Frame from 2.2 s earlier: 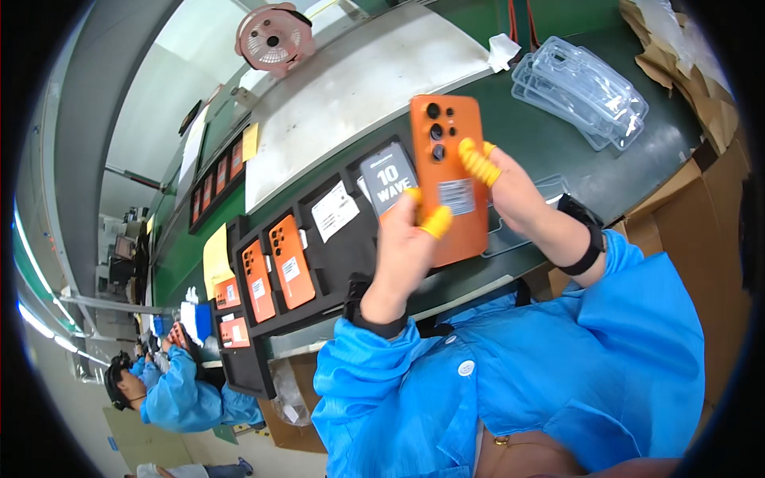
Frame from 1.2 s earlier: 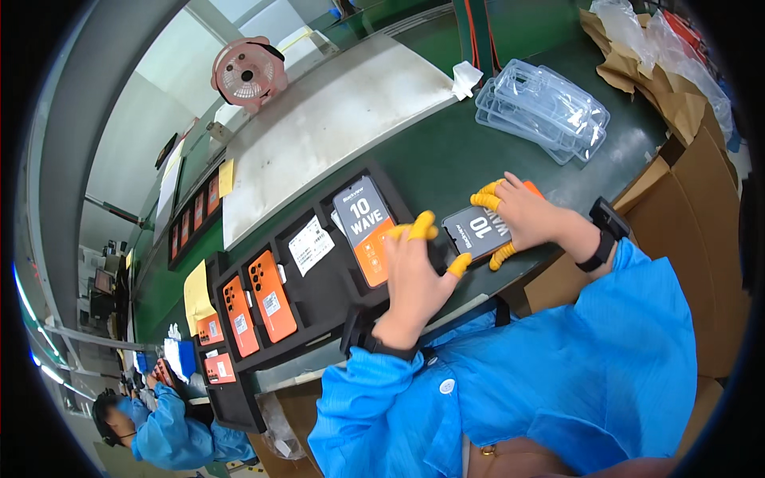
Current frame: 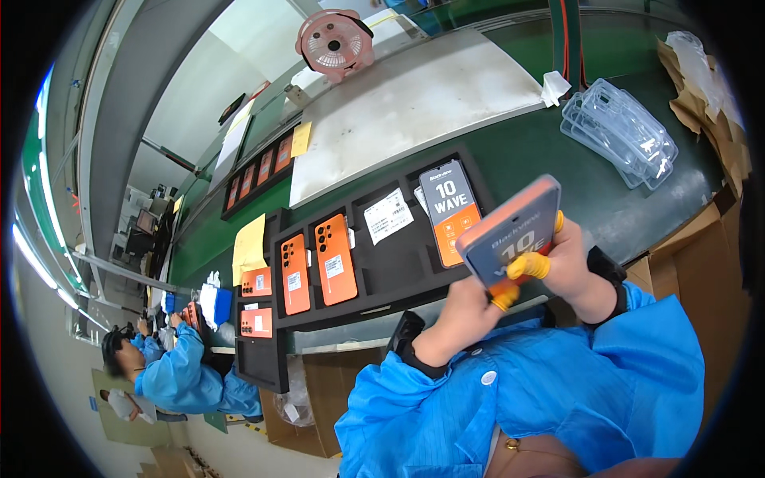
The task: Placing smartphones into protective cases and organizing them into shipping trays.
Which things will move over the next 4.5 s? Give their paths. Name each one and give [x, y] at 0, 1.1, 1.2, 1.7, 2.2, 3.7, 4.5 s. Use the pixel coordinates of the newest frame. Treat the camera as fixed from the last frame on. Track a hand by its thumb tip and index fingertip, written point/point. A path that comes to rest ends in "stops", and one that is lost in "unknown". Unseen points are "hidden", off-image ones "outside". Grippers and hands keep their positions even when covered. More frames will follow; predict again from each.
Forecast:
orange smartphone: [512, 237] [391, 236] stops
orange smartphone: [335, 259] [335, 259] [335, 259] [333, 254] [332, 253] [550, 238] [536, 234]
clear phone case: [512, 237] [391, 236] stops
clear phone case: hidden hidden [619, 119] [555, 241] [551, 247] [547, 239] [530, 234]
left hand: [516, 305]/[510, 266] [374, 262]/[359, 272] [349, 261]/[330, 268] [345, 278]/[322, 281] [324, 265]/[328, 259] [516, 267]/[510, 196] [534, 293]/[489, 204]
right hand: [511, 265]/[509, 229] [633, 124]/[638, 118] [635, 125]/[641, 120] [566, 275]/[575, 249] [543, 260]/[541, 228] [555, 275]/[540, 205] [530, 269]/[542, 190]

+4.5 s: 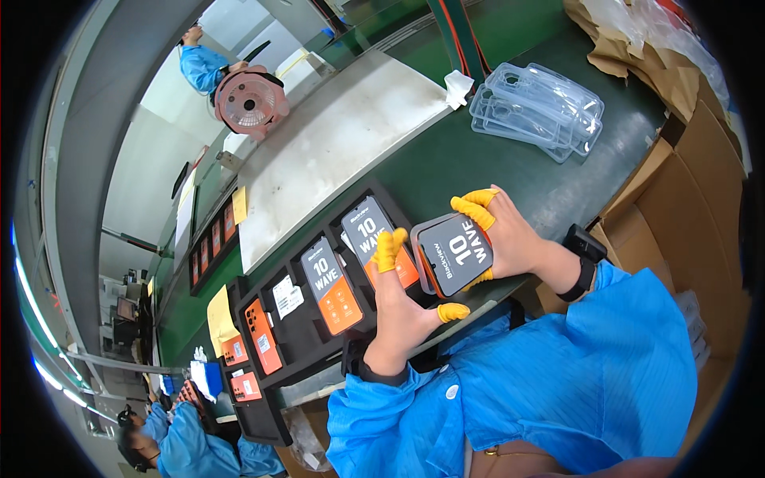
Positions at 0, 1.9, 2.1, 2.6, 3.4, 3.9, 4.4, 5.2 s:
orange smartphone: [459, 251] [421, 268] [381, 280] [288, 320] stops
orange smartphone: [262, 336] [262, 336] [262, 336] [262, 336] [265, 336] [430, 222] [507, 238] [456, 256]
clear phone case: [454, 251] [420, 268] [380, 280] [287, 320] stops
clear phone case: hidden hidden hidden hidden [494, 244] [513, 223] [506, 238] [455, 257]
left hand: [471, 308]/[400, 238] [445, 330]/[424, 294] [403, 325]/[388, 310] [283, 340]/[291, 336] [268, 349]/[260, 359] [443, 265]/[434, 242] [465, 276]/[457, 231] [458, 294]/[435, 286]
right hand: [469, 281]/[456, 204] [416, 292]/[406, 265] [378, 303]/[368, 273] [549, 103]/[553, 89] [527, 263]/[522, 247] [439, 207]/[425, 206] [510, 266]/[499, 209] [463, 292]/[451, 213]

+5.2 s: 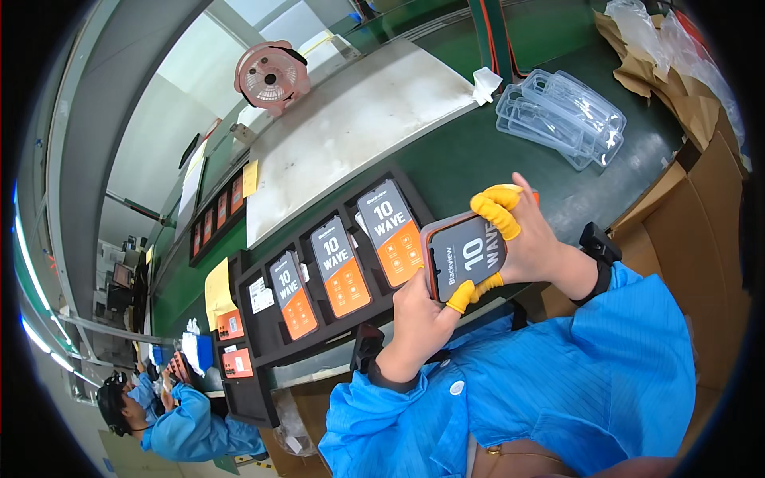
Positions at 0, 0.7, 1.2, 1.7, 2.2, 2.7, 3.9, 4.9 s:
orange smartphone: [472, 249] [467, 253] [464, 261] [297, 294] [279, 305] [279, 305] hidden hidden
orange smartphone: [229, 325] [229, 325] [229, 325] [229, 325] [229, 325] [229, 325] [258, 239] [318, 269]
orange smartphone: [237, 363] [237, 363] [237, 363] [237, 363] [237, 363] [237, 363] [225, 313] [257, 300]
black foam tray: [238, 353] [238, 353] [238, 353] [238, 353] [238, 353] [235, 346] [269, 267] [343, 272]
yellow paper sheet: [219, 290] [219, 290] [219, 290] [219, 290] [219, 290] [219, 290] [239, 164] [355, 366]
clear phone case: [472, 249] [467, 253] [466, 259] [299, 292] [279, 305] [279, 305] hidden hidden
left hand: [472, 286]/[448, 277] [462, 279]/[438, 280] [453, 331]/[431, 268] [311, 347]/[314, 334] [262, 332]/[256, 337] [260, 354]/[248, 352] [230, 397]/[232, 388] [327, 297]/[308, 290]
right hand: [475, 285]/[474, 204] [462, 255]/[452, 227] [466, 289]/[462, 263] [343, 327]/[330, 273] [357, 284]/[354, 247] [370, 290]/[364, 251] [432, 209]/[428, 171] [425, 238]/[435, 215]

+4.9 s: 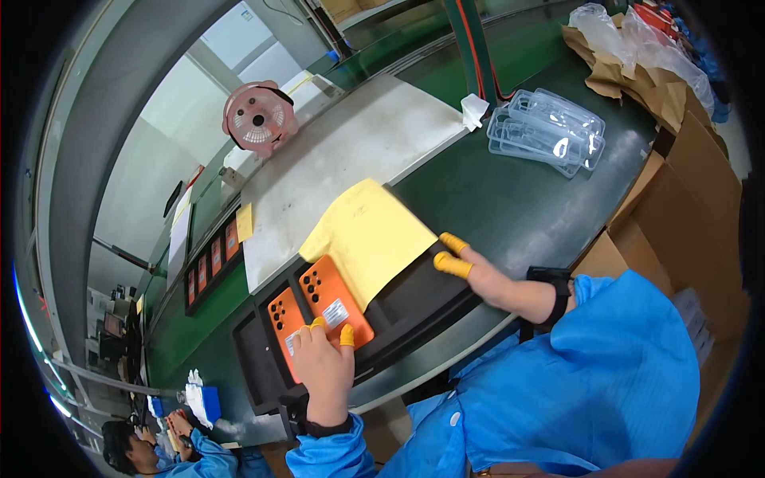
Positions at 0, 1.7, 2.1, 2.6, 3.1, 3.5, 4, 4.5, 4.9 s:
orange smartphone: [335, 304] [446, 256] [501, 281] [499, 270] [496, 276] [493, 271] [503, 265] [515, 272] [516, 272]
black foam tray: [359, 305] [322, 310] stops
clear phone case: hidden [513, 264] [497, 273] [497, 272] [497, 280] [494, 274] [505, 267] [516, 275] [517, 276]
left hand: [344, 332]/[323, 327] [427, 278]/[428, 268] [497, 312]/[451, 270] [493, 309]/[455, 269] [492, 318]/[447, 274] [493, 306]/[479, 288] [489, 295]/[482, 290] [489, 304]/[485, 297] [490, 299]/[480, 297]
right hand: [438, 260]/[440, 240] [516, 263]/[495, 246] [531, 278]/[521, 265] [523, 297]/[493, 235] [520, 296]/[500, 244] [512, 298]/[501, 230] [498, 272]/[493, 240] [517, 273]/[517, 254] [522, 275]/[521, 253]

